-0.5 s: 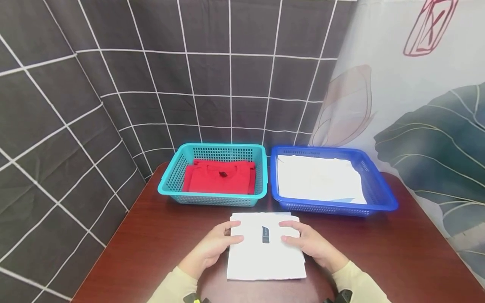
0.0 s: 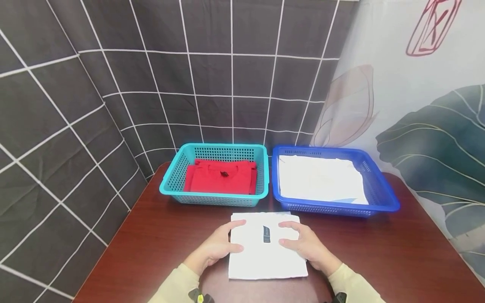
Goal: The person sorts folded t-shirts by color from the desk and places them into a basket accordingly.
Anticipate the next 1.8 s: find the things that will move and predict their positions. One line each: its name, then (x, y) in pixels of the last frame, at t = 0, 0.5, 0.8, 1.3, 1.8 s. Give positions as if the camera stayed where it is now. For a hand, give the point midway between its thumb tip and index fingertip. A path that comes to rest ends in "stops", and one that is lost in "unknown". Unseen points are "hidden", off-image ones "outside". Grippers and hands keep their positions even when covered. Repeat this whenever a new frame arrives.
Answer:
folded white t-shirt with dark logo: (267, 246) (268, 245) (272, 246) (285, 225) (296, 187)
left hand: (248, 236) (248, 234) (251, 234) (262, 212) (275, 177)
right hand: (282, 234) (286, 235) (291, 236) (306, 215) (317, 181)

